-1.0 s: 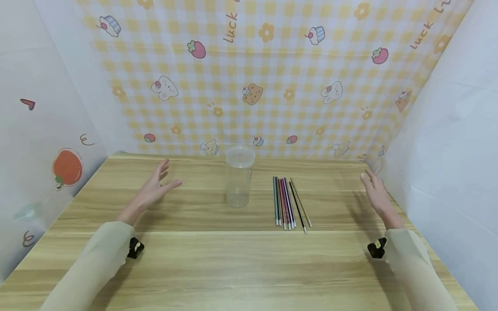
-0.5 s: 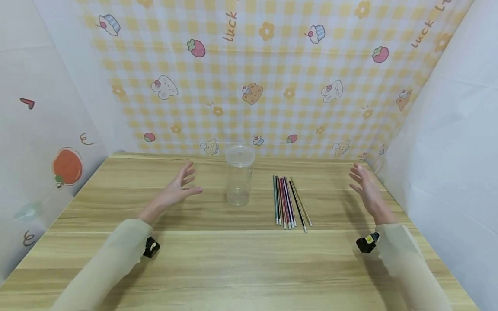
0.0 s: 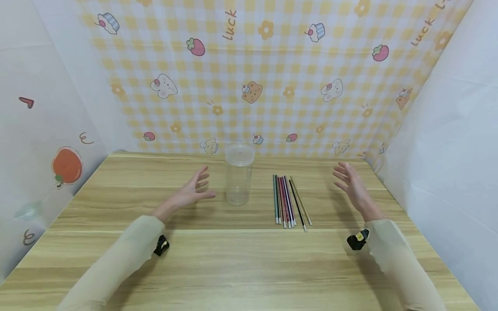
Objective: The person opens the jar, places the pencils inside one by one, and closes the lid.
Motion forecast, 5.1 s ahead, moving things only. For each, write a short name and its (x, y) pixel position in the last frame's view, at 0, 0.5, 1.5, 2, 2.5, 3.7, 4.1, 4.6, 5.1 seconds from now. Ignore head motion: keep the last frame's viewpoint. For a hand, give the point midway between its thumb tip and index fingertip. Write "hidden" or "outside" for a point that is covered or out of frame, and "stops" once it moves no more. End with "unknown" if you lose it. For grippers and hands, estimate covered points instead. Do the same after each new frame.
left hand: (207, 179) (219, 182) (233, 181) (235, 181) (238, 182) stops
right hand: (342, 164) (319, 155) (266, 142) (244, 146) (235, 152) (235, 155) (234, 150) (235, 154) (234, 148)

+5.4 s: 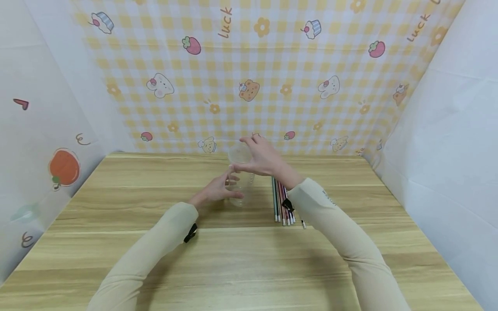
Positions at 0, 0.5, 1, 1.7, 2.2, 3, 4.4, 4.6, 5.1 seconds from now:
clear plastic jar lid: (241, 153) (242, 153) (241, 153) (241, 153) (242, 153) (242, 153) (248, 137) (258, 131) (277, 132)
right hand: (232, 152) (231, 152) (230, 152) (231, 152) (230, 153) (230, 155) (235, 133) (248, 127) (273, 128)

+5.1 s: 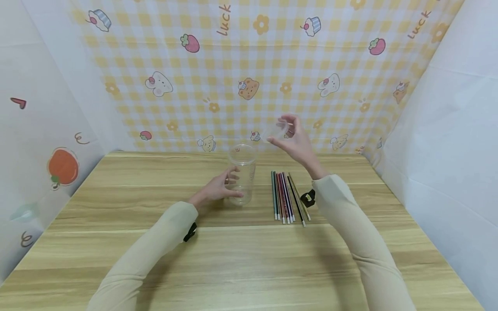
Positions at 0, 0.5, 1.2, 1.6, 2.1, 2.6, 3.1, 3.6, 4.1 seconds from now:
clear plastic jar lid: (276, 130) (302, 131) (328, 149) (334, 159) (338, 171) (338, 181) (337, 182) (333, 183) (333, 183)
right hand: (273, 127) (303, 125) (330, 145) (337, 155) (342, 166) (343, 174) (342, 179) (341, 175) (315, 173)

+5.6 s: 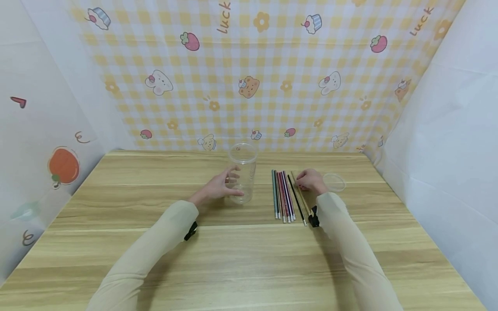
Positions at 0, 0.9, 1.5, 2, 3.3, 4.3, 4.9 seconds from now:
gold pencil: (300, 194) (310, 173) (307, 165) (303, 158) (300, 128) (260, 146) (245, 166)
right hand: (294, 183) (307, 157) (310, 151) (310, 144) (315, 107) (275, 125) (259, 142)

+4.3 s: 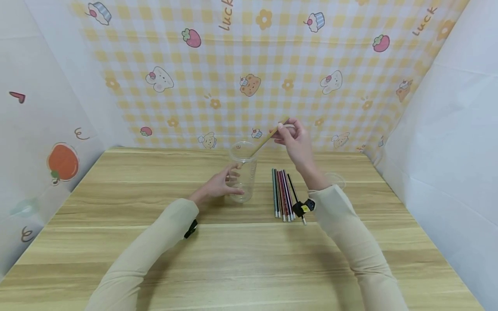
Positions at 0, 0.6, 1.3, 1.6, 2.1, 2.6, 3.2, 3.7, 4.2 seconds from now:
gold pencil: (261, 145) (246, 164) (241, 173) stops
black pencil: (296, 197) (296, 197) (296, 197) (296, 197) (296, 197) (296, 197) (297, 199) (300, 199) (307, 199)
right hand: (277, 124) (260, 141) (272, 136) (288, 138) (293, 162) (291, 174) (289, 177) (291, 180) (295, 178)

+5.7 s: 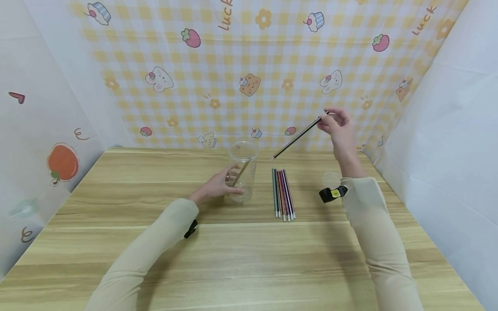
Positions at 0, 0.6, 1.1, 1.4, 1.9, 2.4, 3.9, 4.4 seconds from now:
black pencil: (300, 136) (288, 125) (264, 140) (252, 153) (249, 169) stops
right hand: (322, 111) (316, 105) (284, 121) (265, 134) (252, 147) (250, 148) (284, 179) (282, 181)

